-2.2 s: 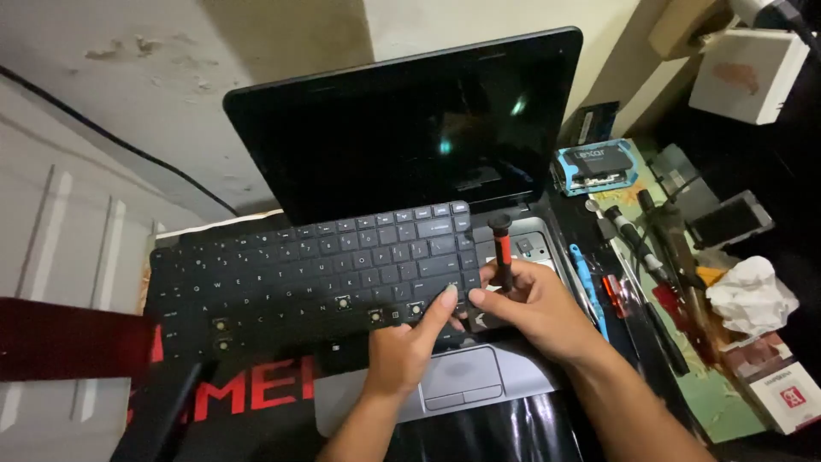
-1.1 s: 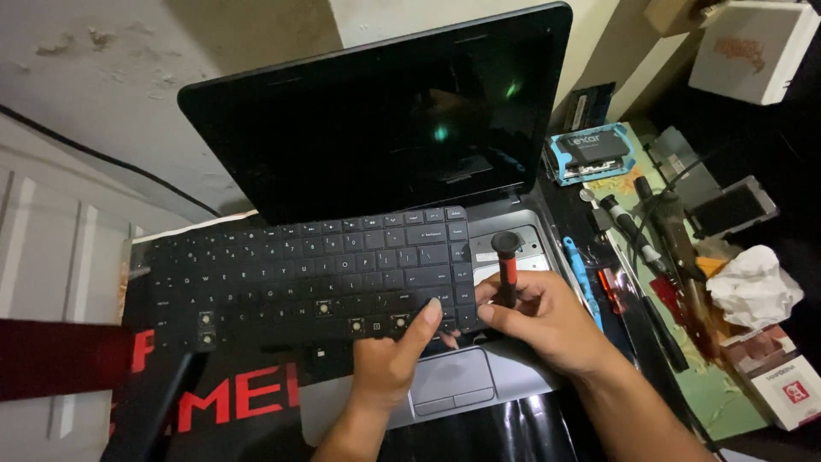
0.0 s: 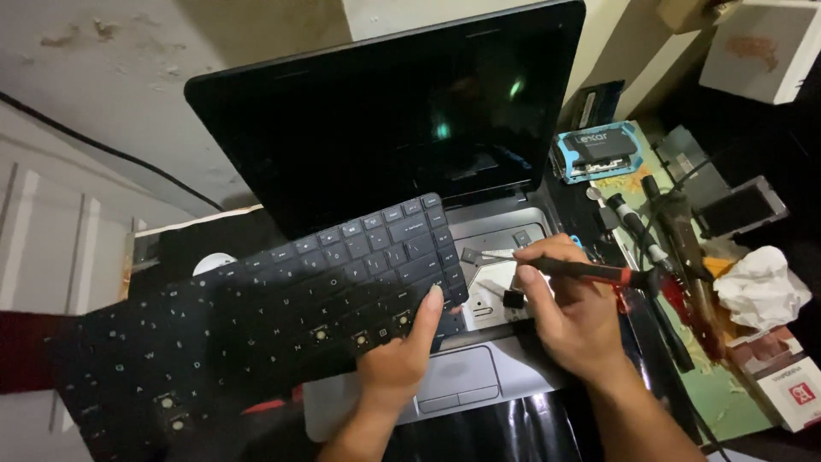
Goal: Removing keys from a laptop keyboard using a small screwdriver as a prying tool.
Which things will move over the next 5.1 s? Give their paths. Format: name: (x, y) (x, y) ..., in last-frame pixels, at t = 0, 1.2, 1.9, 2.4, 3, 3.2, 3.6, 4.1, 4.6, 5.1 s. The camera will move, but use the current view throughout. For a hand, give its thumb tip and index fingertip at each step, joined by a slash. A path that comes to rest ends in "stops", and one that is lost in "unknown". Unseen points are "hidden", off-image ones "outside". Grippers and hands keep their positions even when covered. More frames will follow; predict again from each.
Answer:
black laptop keyboard with missing keys: (276, 327) (350, 246) (353, 240) (354, 236) (359, 233) (359, 232) (360, 233) (360, 233) (361, 233) (339, 249)
red and black precision screwdriver: (575, 269) (536, 268) (532, 274) (521, 294) (515, 292) (513, 293) (509, 301) (508, 302) (510, 302) (625, 260)
left hand: (440, 296)/(431, 281) (475, 322)/(461, 309) (476, 319)/(458, 313) (478, 321)/(450, 352) (476, 320)/(459, 295) (478, 321)/(455, 340) (481, 322)/(433, 359) (479, 320)/(462, 298) (479, 319)/(462, 296) (472, 319)/(471, 349)
right hand: (524, 273)/(521, 258) (510, 287)/(512, 282) (503, 298)/(509, 291) (488, 313)/(490, 313) (489, 313)/(500, 302) (488, 311)/(496, 302) (485, 318)/(494, 306) (485, 320)/(489, 308) (486, 320)/(491, 308) (606, 251)/(611, 257)

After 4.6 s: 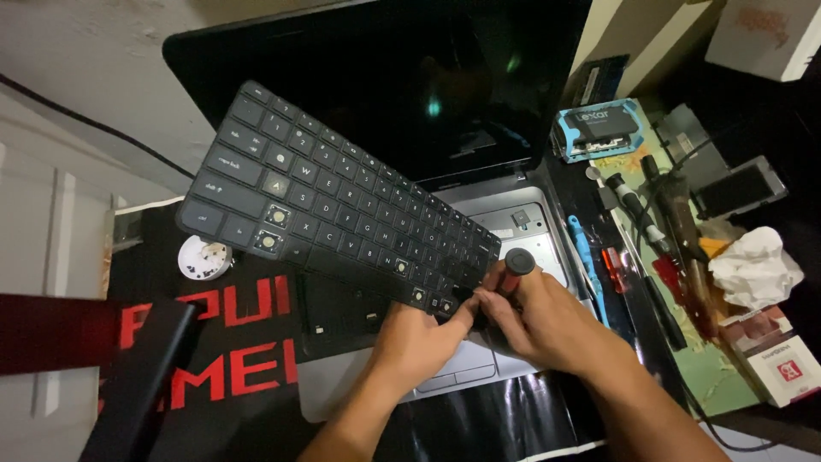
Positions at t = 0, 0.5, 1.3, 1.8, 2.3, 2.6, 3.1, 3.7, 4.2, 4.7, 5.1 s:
black laptop keyboard with missing keys: (355, 212) (333, 228) (321, 247) (337, 246) (344, 250) (335, 253) (346, 241) (356, 233) (358, 233) (361, 234) (364, 234)
red and black precision screwdriver: (508, 282) (630, 240) (636, 228) (637, 227) (638, 223) (641, 218) (577, 250) (579, 311) (544, 305) (493, 284) (536, 281)
left hand: (477, 300)/(459, 276) (471, 299)/(468, 330) (459, 297)/(463, 332) (457, 300)/(464, 324) (447, 311)/(443, 273) (464, 306)/(473, 330) (489, 310)/(474, 355) (489, 310)/(468, 368) (489, 314)/(467, 312) (483, 330)/(468, 306) (492, 318)/(472, 304)
right hand: (484, 301)/(488, 289) (611, 230)/(616, 236) (621, 211)/(624, 222) (615, 226)/(623, 214) (613, 222)/(622, 209) (613, 219)/(626, 201) (547, 272)/(540, 258) (550, 317)/(552, 311) (513, 314)/(507, 312) (488, 324)/(494, 248) (519, 310)/(559, 248)

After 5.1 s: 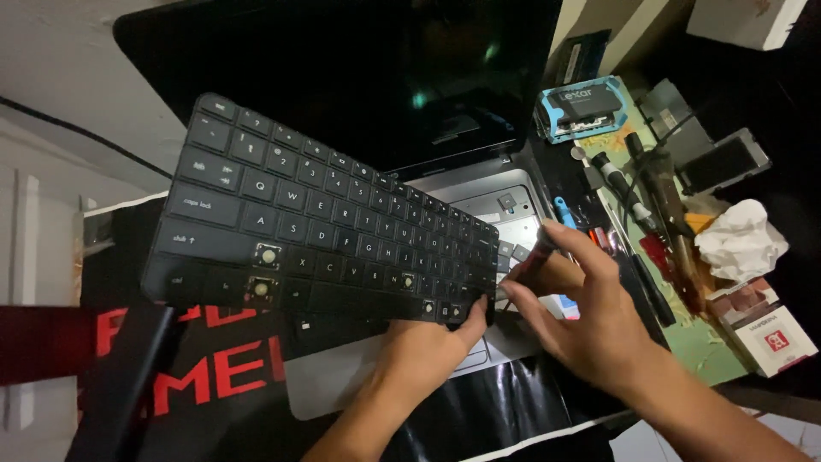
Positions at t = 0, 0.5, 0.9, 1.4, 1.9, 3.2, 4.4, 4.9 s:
black laptop keyboard with missing keys: (349, 227) (350, 226) (348, 227) (347, 228) (345, 230) (338, 234) (330, 249) (324, 257)
red and black precision screwdriver: (526, 267) (537, 277) (539, 279) (528, 298) (531, 303) (578, 299) (616, 281) (602, 282)
left hand: (483, 306)/(463, 294) (483, 307)/(458, 296) (483, 306)/(457, 293) (482, 303)/(462, 286) (484, 311)/(464, 292) (481, 310)/(464, 308) (479, 319)/(478, 334) (472, 327)/(455, 301)
right hand: (510, 297)/(548, 232) (514, 302)/(559, 258) (515, 303)/(566, 265) (508, 327)/(546, 277) (506, 322)/(554, 291) (550, 296)/(610, 275) (599, 273)/(710, 240) (583, 280)/(679, 234)

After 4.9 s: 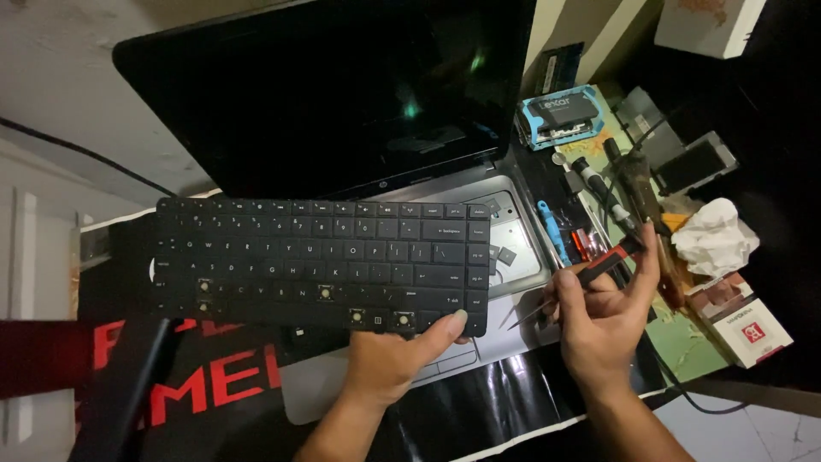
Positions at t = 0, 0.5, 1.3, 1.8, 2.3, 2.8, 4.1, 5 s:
black laptop keyboard with missing keys: (317, 262) (306, 261) (329, 251) (336, 251) (337, 246) (337, 251) (348, 217) (347, 216)
red and black precision screwdriver: (584, 278) (580, 278) (554, 289) (543, 285) (541, 318) (529, 307) hidden hidden
left hand: (460, 324)/(444, 300) (472, 316)/(420, 366) (477, 312)/(432, 369) (473, 314)/(453, 311) (475, 316)/(455, 323) (474, 306)/(449, 292) (470, 309)/(458, 283) (468, 309)/(461, 289)
right hand: (565, 277)/(652, 230) (562, 285)/(658, 235) (531, 303)/(614, 266) (525, 322)/(544, 247) (554, 335)/(565, 314) (545, 316)/(559, 311) (554, 304)/(550, 320) (561, 306)/(537, 319)

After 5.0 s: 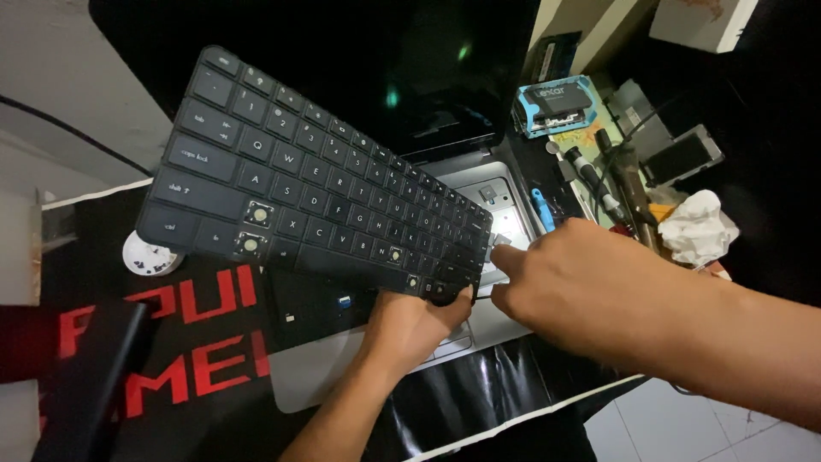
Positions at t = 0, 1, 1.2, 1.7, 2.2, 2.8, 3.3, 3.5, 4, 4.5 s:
black laptop keyboard with missing keys: (343, 196) (351, 203) (350, 201) (350, 200) (349, 200) (349, 196) (349, 195) (348, 196) (303, 228) (287, 231)
red and black precision screwdriver: hidden (495, 304) (494, 304) (492, 306) (493, 306) (524, 309) (525, 308) (523, 306) (565, 275) (478, 208)
left hand: (466, 292)/(458, 274) (479, 287)/(461, 260) (468, 282)/(465, 267) (471, 285)/(456, 262) (469, 287)/(457, 274) (469, 283)/(458, 262) (469, 284)/(457, 263) (468, 279)/(459, 257) (460, 269)/(451, 295) (437, 258)/(427, 261)
right hand: (560, 289)/(536, 302) (553, 321)/(492, 297) (561, 320)/(487, 292) (557, 324)/(488, 291) (561, 322)/(486, 289) (562, 324)/(485, 291) (568, 330)/(485, 292) (564, 334)/(486, 293) (551, 228)/(532, 218) (455, 209)/(452, 223)

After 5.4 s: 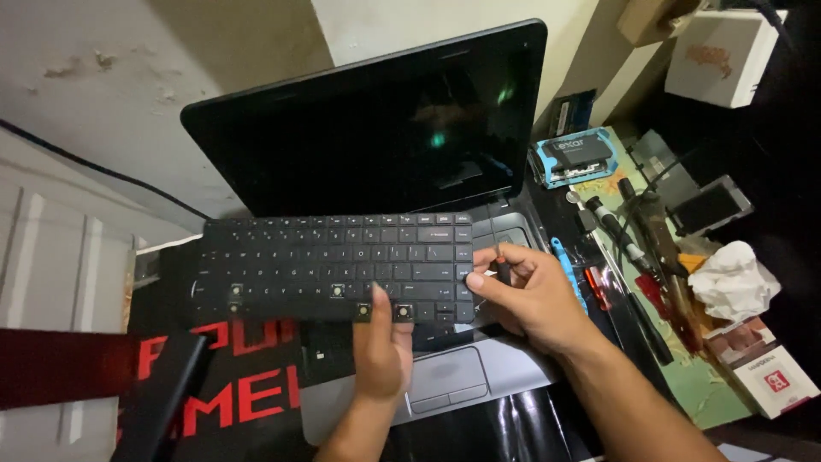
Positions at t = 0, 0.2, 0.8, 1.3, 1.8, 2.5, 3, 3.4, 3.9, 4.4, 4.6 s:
black laptop keyboard with missing keys: (331, 268) (318, 275) (319, 282) (320, 281) (324, 279) (328, 275) (328, 276) (320, 284) (321, 284) (310, 289) (310, 289)
red and black precision screwdriver: (503, 269) (493, 275) (495, 281) (496, 282) (496, 281) (497, 286) (497, 286) (497, 284) (497, 284) (527, 283) (524, 284)
left hand: (377, 292)/(378, 255) (394, 293)/(395, 268) (407, 292)/(451, 309) (407, 291)/(451, 315) (405, 290)/(430, 279) (400, 288)/(420, 272) (403, 290)/(431, 279) (410, 294)/(453, 319) (409, 293)/(451, 308) (396, 293)/(429, 316) (393, 295)/(411, 308)
right hand: (469, 280)/(471, 271) (474, 285)/(458, 277) (464, 288)/(461, 263) (468, 293)/(462, 261) (481, 288)/(461, 265) (483, 300)/(464, 261) (477, 302)/(466, 266) (473, 295)/(461, 267) (479, 297)/(462, 270) (490, 284)/(484, 255) (488, 283)/(481, 260)

